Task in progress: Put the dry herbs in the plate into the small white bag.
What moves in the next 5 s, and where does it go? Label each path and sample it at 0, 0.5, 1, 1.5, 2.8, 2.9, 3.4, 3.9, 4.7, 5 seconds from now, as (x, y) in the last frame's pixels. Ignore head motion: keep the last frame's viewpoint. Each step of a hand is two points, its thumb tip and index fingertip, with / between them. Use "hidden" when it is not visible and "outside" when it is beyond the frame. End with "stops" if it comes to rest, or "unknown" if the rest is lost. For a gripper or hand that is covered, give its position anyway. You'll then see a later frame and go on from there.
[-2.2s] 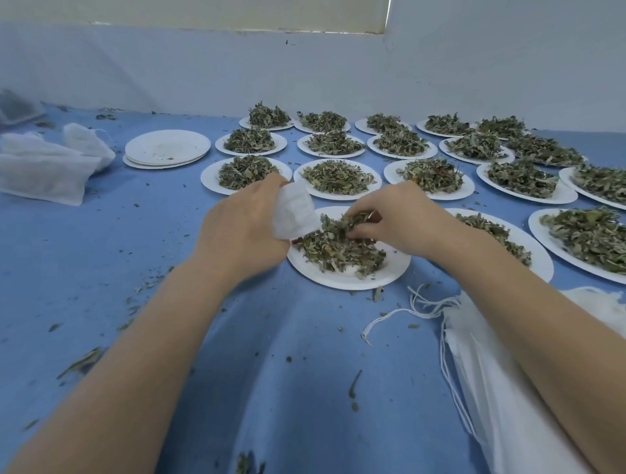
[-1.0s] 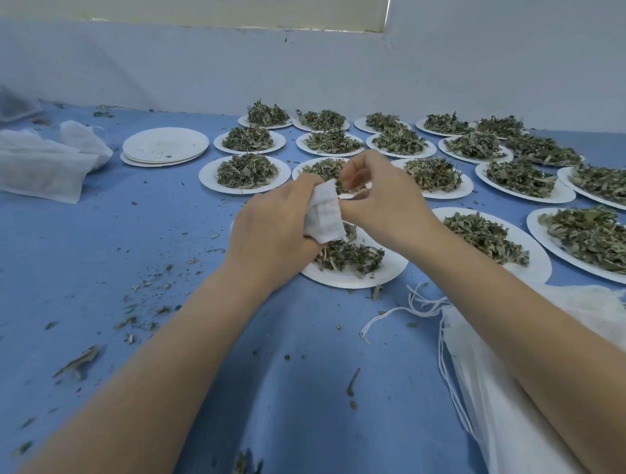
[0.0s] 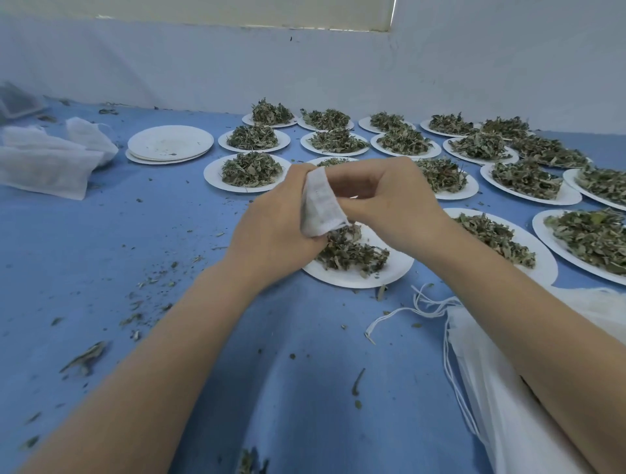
small white drawstring bag: (321, 204) (321, 210) (295, 217) (292, 221) (321, 216) (317, 213) (313, 214) (298, 214) (303, 219) (312, 214)
portion of dry herbs: (352, 251) (354, 256) (335, 249) (339, 224) (360, 255) (359, 253) (357, 253) (344, 242) (345, 207) (363, 261)
left hand: (327, 223)/(323, 178) (329, 230)/(326, 178) (284, 235)/(287, 199) (283, 240)/(288, 201) (332, 233)/(317, 193) (329, 228)/(312, 194) (320, 230)/(310, 187) (289, 236)/(282, 193) (290, 239)/(292, 201) (312, 235)/(301, 203)
right hand: (323, 204)/(305, 181) (322, 216)/(304, 219) (330, 260)/(305, 230) (333, 220)/(318, 206) (318, 218)/(304, 213) (321, 219)/(305, 204) (327, 209)/(311, 199) (346, 236)/(321, 223) (335, 211)/(325, 202) (316, 206)/(326, 173)

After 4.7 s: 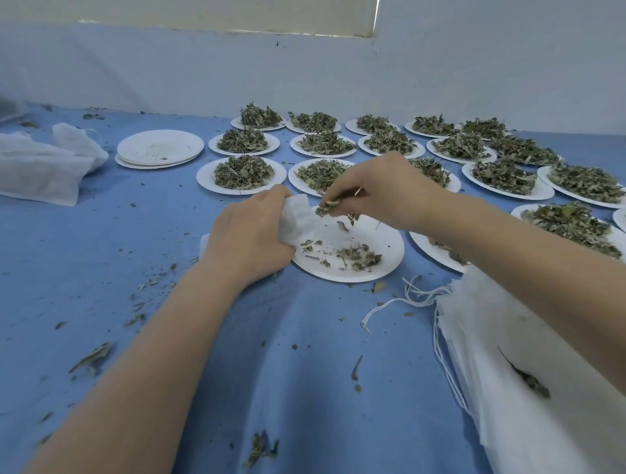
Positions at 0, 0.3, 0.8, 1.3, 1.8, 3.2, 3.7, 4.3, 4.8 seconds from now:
small white drawstring bag: (297, 219) (306, 214) (299, 207) (312, 214) (313, 210) (289, 210) (290, 213) (294, 219) (282, 198)
portion of dry herbs: (338, 206) (357, 256) (357, 256) (357, 256) (357, 256) (357, 256) (350, 256) (338, 204) hidden
left hand: (285, 238)/(286, 201) (307, 233)/(296, 203) (309, 223)/(300, 185) (324, 230)/(304, 211) (319, 233)/(308, 196) (282, 227)/(273, 191) (282, 230)/(273, 197) (289, 234)/(284, 203) (298, 217)/(282, 189)
right hand: (329, 210)/(318, 202) (310, 205)/(319, 174) (304, 207)/(281, 193) (310, 222)/(293, 227) (317, 208)/(308, 199) (384, 217)/(335, 228) (323, 248)/(322, 239) (318, 197)/(314, 199) (286, 198)/(264, 198)

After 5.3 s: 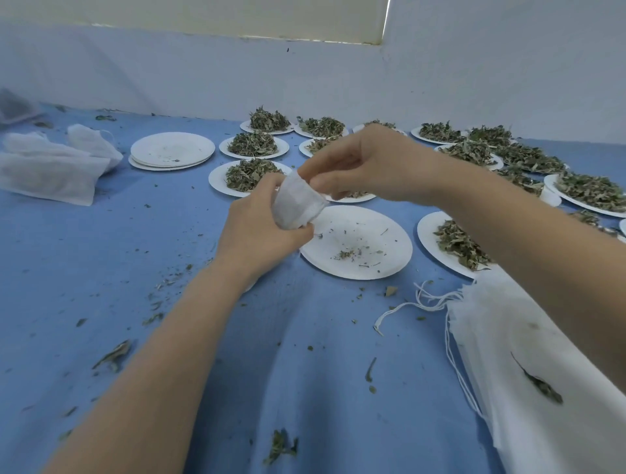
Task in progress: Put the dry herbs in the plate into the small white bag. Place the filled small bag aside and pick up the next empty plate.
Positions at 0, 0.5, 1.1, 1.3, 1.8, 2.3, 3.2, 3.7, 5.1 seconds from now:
small white drawstring bag: (296, 202) (281, 213) (110, 134) (71, 124) (75, 146) (70, 142) stops
white paper plate: (355, 241) (352, 247) (212, 149) (177, 131) (171, 147) stops
small white drawstring bag: (553, 376) (553, 376) (553, 376) (553, 376) (553, 376) (553, 376) (553, 376) (548, 384) (405, 197)
left hand: (312, 222)/(296, 185) (296, 241)/(280, 205) (131, 134)/(94, 132) (89, 118)/(43, 115) (74, 141)/(7, 122) (85, 151)/(38, 126) (497, 241)/(501, 231) (536, 302)/(546, 276) (430, 139)/(431, 138)
right hand: (311, 181)/(298, 177) (328, 281)/(357, 202) (181, 186)/(233, 140) (145, 158)/(202, 129) (136, 163)/(184, 143) (109, 171)/(148, 133) (502, 295)/(479, 235) (537, 308)/(548, 293) (437, 168)/(421, 185)

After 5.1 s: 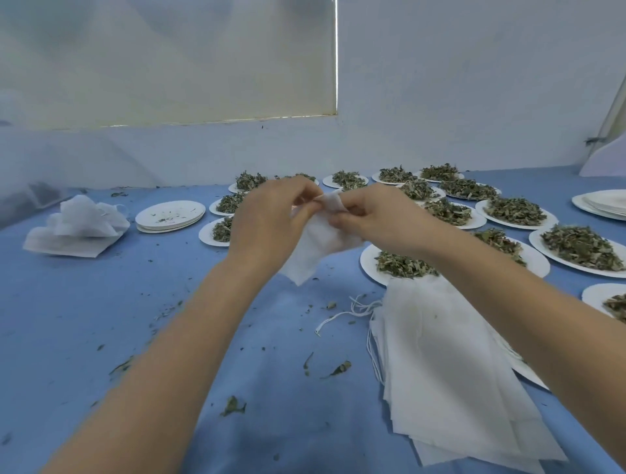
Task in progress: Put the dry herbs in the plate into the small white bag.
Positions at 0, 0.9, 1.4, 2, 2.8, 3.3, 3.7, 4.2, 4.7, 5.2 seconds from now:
small white drawstring bag: (318, 235) (344, 243) (358, 243) (367, 243) (372, 242) (378, 240) (374, 237) (383, 238) (373, 237) (378, 239)
portion of dry herbs: (405, 264) (405, 264) (401, 262) (397, 239) (396, 253) (397, 256) (398, 253) (399, 261) stops
left hand: (319, 198)/(320, 197) (346, 251)/(339, 218) (364, 256)/(355, 230) (372, 256)/(366, 230) (378, 253)/(372, 225) (384, 251)/(378, 222) (383, 246)/(374, 216) (382, 251)/(384, 224) (380, 247)/(372, 218) (388, 253)/(384, 220)
right hand: (329, 214)/(326, 226) (383, 210)/(378, 219) (383, 259)/(399, 245) (383, 229)/(389, 224) (387, 242)/(369, 230) (382, 236)/(394, 215) (384, 223)/(371, 224) (383, 234)/(393, 221) (387, 235)/(376, 224) (380, 241)/(371, 228)

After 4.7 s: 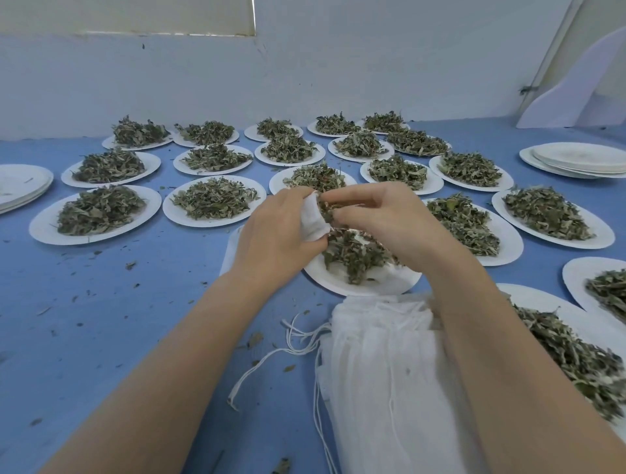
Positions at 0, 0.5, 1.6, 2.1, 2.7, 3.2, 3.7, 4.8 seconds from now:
small white drawstring bag: (313, 218) (321, 221) (309, 225) (309, 227) (317, 224) (300, 219) (299, 221) (316, 220)
portion of dry herbs: (354, 249) (358, 256) (343, 253) (346, 231) (343, 261) (334, 256) (330, 249) (365, 244)
left hand: (324, 231)/(311, 188) (335, 239)/(328, 190) (303, 246)/(301, 204) (304, 246)/(301, 204) (330, 239)/(316, 208) (303, 234)/(294, 202) (301, 237)/(293, 206) (326, 242)/(318, 208)
right hand: (334, 215)/(318, 200) (324, 226)/(310, 208) (343, 267)/(321, 244) (338, 219)/(326, 214) (324, 223)/(312, 196) (342, 243)/(312, 233) (326, 256)/(321, 245) (322, 220)/(312, 204)

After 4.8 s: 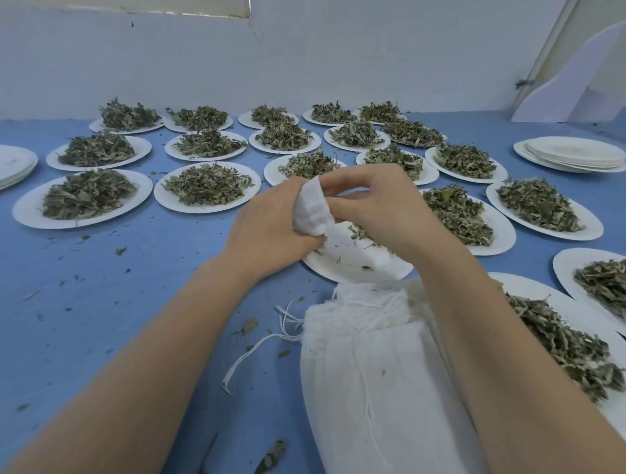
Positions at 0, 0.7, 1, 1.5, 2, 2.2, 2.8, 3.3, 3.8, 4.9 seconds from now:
small white drawstring bag: (312, 207) (307, 202) (312, 211) (302, 206) (290, 199) (288, 198) (292, 202) (293, 205) (293, 207) (309, 209)
portion of dry herbs: (360, 233) (360, 233) (361, 232) (363, 231) (344, 239) (317, 236) (335, 250) (344, 252) hidden hidden
left hand: (322, 229)/(315, 195) (319, 216)/(308, 183) (322, 226)/(318, 187) (310, 223)/(304, 180) (296, 213)/(290, 175) (295, 212)/(286, 176) (297, 217)/(290, 179) (295, 218)/(292, 181) (296, 221)/(292, 184) (327, 225)/(315, 188)
right hand: (319, 206)/(309, 189) (316, 187)/(316, 182) (316, 211)/(302, 214) (368, 211)/(372, 217) (353, 221)/(326, 215) (325, 221)/(298, 212) (337, 226)/(316, 232) (350, 212)/(332, 221) (317, 233)/(325, 234) (328, 208)/(294, 206)

